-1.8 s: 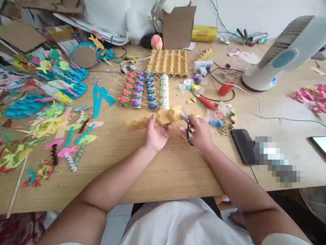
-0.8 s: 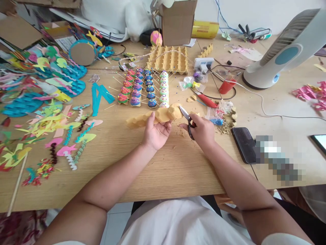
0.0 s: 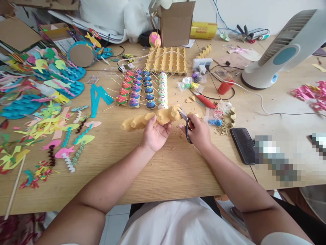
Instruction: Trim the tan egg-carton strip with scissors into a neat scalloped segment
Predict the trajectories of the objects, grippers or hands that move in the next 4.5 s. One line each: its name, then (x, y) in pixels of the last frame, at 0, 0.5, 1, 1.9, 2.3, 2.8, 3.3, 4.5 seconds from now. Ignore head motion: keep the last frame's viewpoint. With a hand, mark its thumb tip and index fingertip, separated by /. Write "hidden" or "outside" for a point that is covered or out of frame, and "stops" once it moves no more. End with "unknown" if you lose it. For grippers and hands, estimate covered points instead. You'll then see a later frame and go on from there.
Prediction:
black-handled scissors: (187, 122) (195, 117) (195, 115) (196, 116) (195, 116) (198, 116) (199, 120) (192, 121)
left hand: (156, 112)/(162, 109) (162, 115)/(164, 112) (169, 120)/(167, 112) (168, 121)/(170, 117) (168, 121)/(170, 116) (174, 124)/(173, 116) (170, 120)/(168, 113) (161, 117)/(165, 113)
right hand: (178, 123)/(184, 120) (188, 115)/(188, 119) (189, 115)/(188, 115) (188, 116)/(188, 117) (188, 116)/(187, 117) (190, 116)/(190, 117) (186, 122)/(190, 115) (184, 124)/(187, 115)

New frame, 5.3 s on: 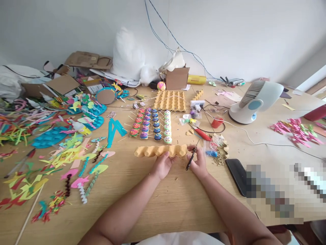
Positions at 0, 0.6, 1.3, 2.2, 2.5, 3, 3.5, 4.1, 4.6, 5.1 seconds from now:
tan egg-carton strip: (161, 150) (155, 142) (158, 143) (154, 148) (153, 152) (153, 153) stops
black-handled scissors: (193, 155) (190, 143) (189, 145) (185, 155) stops
left hand: (169, 151)/(171, 147) (169, 142)/(166, 139) (175, 148)/(175, 141) (173, 149)/(171, 147) (175, 152)/(174, 147) (176, 153)/(175, 147) (177, 153)/(175, 144) (176, 156)/(174, 148) (176, 156)/(175, 148) (176, 155)/(176, 148)
right hand: (187, 155)/(189, 148) (183, 142)/(185, 139) (183, 146)/(183, 142) (177, 155)/(180, 154) stops

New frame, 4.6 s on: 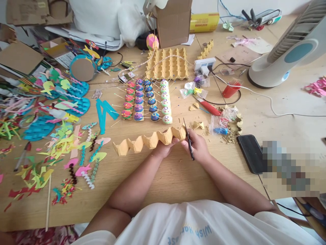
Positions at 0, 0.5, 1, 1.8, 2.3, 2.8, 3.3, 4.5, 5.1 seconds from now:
tan egg-carton strip: (150, 140) (150, 140) (150, 138) (148, 135) (148, 134) (152, 121) (158, 113) (168, 111) (174, 113)
black-handled scissors: (189, 139) (188, 139) (191, 137) (190, 137) (191, 137) (193, 134) (195, 134) (184, 134) (187, 132)
left hand: (178, 139)/(177, 129) (178, 139)/(178, 129) (177, 137)/(175, 134) (177, 139)/(178, 130) (177, 138)/(178, 130) (177, 139)/(177, 135) (166, 130)/(177, 124) (164, 130)/(170, 124) (167, 132)/(174, 127)
right hand: (178, 142)/(181, 135) (178, 141)/(182, 136) (181, 140)/(184, 135) (180, 142)/(182, 137) (181, 141)/(184, 137) (185, 135)/(186, 137) (186, 136)/(187, 136) (182, 139)/(181, 129) (186, 134)/(185, 126)

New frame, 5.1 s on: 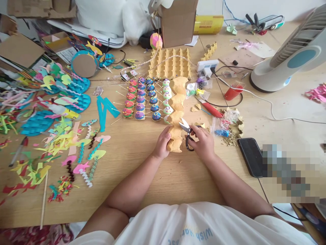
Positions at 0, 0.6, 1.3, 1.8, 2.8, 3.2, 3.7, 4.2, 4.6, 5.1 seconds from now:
tan egg-carton strip: (177, 114) (178, 114) (172, 113) (167, 109) (157, 105) (156, 105) (157, 105) (159, 105) (153, 110) (152, 110)
left hand: (168, 132)/(176, 128) (170, 133)/(177, 128) (165, 129)/(174, 126) (165, 130)/(171, 124) (164, 130)/(170, 120) (164, 130)/(170, 119) (164, 131)/(170, 118) (168, 132)/(172, 121) (174, 135)/(174, 122) (174, 135)/(175, 121)
right hand: (188, 135)/(187, 127) (187, 133)/(189, 125) (186, 136)/(190, 128) (182, 141)/(184, 132) (182, 140)/(184, 132) stops

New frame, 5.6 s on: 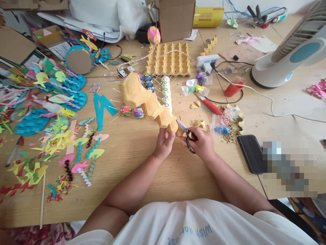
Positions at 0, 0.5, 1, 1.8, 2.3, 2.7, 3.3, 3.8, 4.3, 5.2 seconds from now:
tan egg-carton strip: (151, 107) (151, 107) (150, 107) (149, 107) (154, 111) (155, 113) (153, 111) (162, 105) (165, 108) (165, 108)
left hand: (173, 132)/(174, 119) (173, 132)/(176, 120) (172, 132)/(174, 118) (170, 133)/(175, 119) (175, 133)/(175, 119) (176, 133)/(173, 117) (175, 132)/(177, 118) (163, 127)/(171, 120) (159, 123)/(172, 121) (160, 123)/(172, 121)

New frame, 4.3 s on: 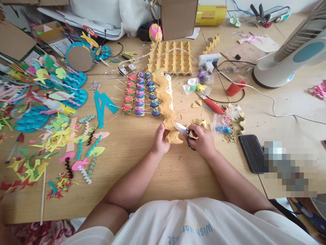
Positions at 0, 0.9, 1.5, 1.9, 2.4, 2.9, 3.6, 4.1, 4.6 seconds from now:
left hand: (161, 122)/(173, 120) (161, 122)/(174, 119) (161, 121)/(172, 118) (161, 121)/(172, 118) (160, 120)/(171, 116) (162, 120)/(172, 117) (166, 124)/(175, 120) stops

